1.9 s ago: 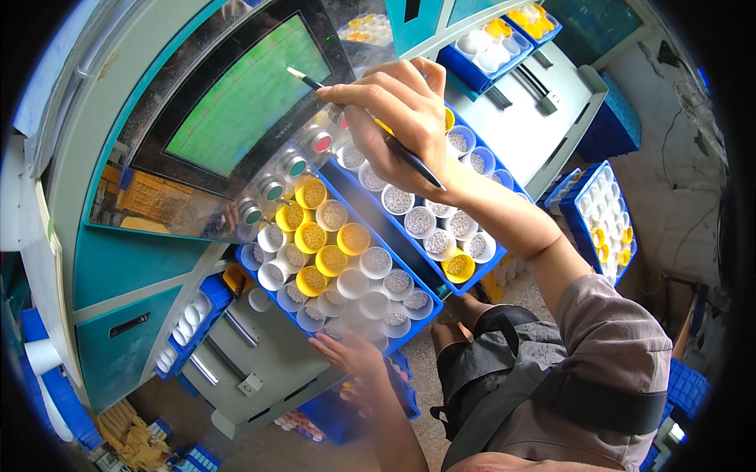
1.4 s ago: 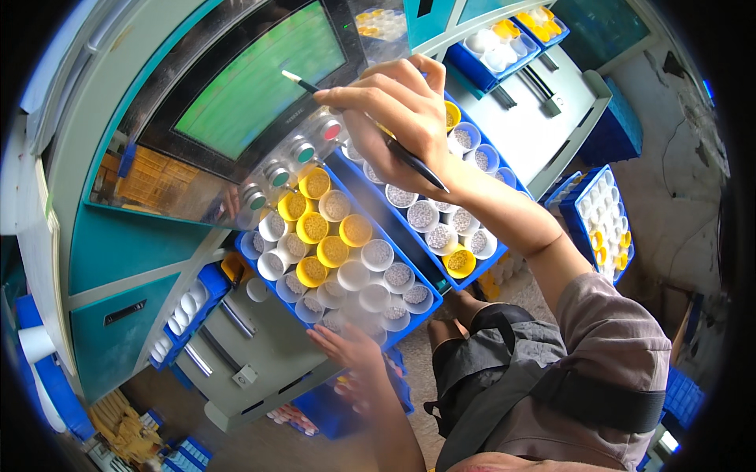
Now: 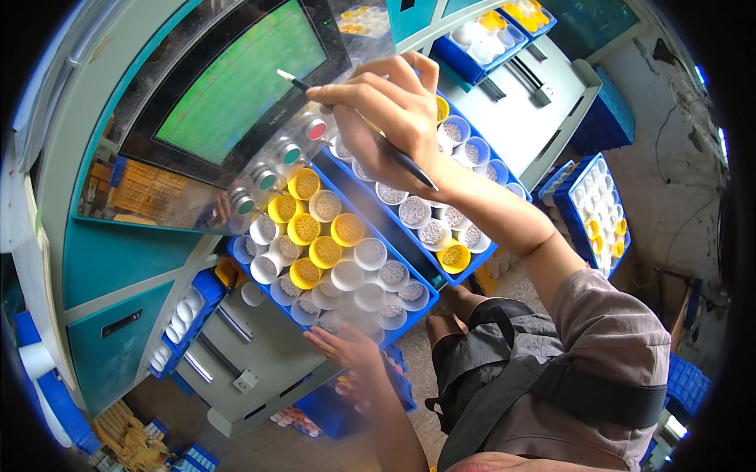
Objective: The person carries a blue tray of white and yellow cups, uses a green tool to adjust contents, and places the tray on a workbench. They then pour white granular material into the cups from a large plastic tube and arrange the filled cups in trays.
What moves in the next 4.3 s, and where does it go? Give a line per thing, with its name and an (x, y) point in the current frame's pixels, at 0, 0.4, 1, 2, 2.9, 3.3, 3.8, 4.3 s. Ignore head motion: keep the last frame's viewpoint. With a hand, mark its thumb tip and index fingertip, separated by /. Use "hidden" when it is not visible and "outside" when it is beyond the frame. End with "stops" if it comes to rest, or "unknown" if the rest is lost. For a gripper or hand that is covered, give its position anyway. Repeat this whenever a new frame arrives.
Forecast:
black stylus with white tip: (359, 126) (368, 114) (324, 140) (303, 182) hidden hidden hidden hidden
right hand: (342, 111)/(318, 101) (360, 93)/(329, 83) (302, 134)/(282, 120) (286, 179)/(278, 169) (681, 152)/(679, 128) (343, 311)/(340, 308) (332, 301)/(333, 299) (290, 290)/(292, 293)

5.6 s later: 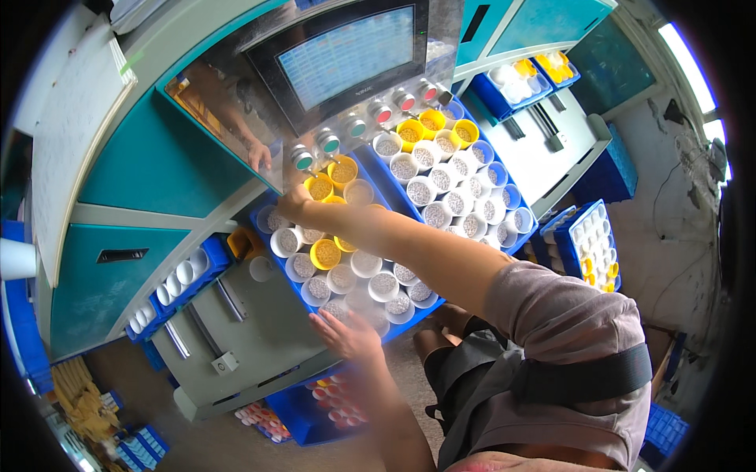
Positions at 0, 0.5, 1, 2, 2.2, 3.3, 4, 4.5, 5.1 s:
bunch of white cups with one yellow cup: (470, 205) (470, 205) (470, 205) (505, 239) (554, 285) (491, 294) stops
bunch of mixed yellow and white cups: (426, 138) (426, 138) (426, 138) (426, 138) (426, 138) hidden (424, 153) (472, 184) (513, 305)
left hand: (349, 313)/(318, 309) (345, 314)/(317, 311) (345, 310)/(316, 307) (498, 263)/(500, 233) (535, 318)/(543, 292) (488, 316)/(480, 302) (428, 180)/(416, 144) (482, 225)/(485, 190) (510, 319)/(508, 298)
right hand: (288, 214)/(288, 210) (306, 170)/(302, 173) (366, 201)/(356, 194) (532, 238)/(523, 219) (569, 295)/(565, 281) (500, 304)/(496, 294) (464, 159)/(448, 135) (520, 198)/(514, 173) (532, 307)/(526, 292)

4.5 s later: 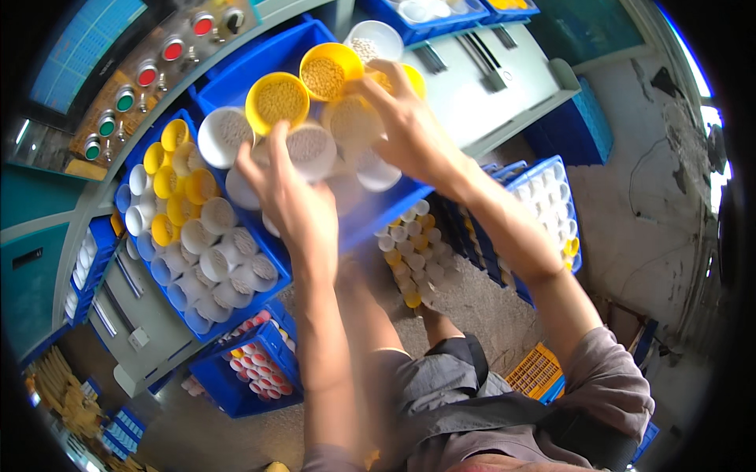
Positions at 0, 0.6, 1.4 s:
bunch of mixed yellow and white cups: (313, 120) (432, 280) (399, 226)
left hand: (308, 180)/(287, 124) (428, 297)/(425, 272) (404, 247)/(386, 227)
right hand: (384, 131)/(351, 90) (459, 284)/(452, 265) (411, 234)/(407, 215)

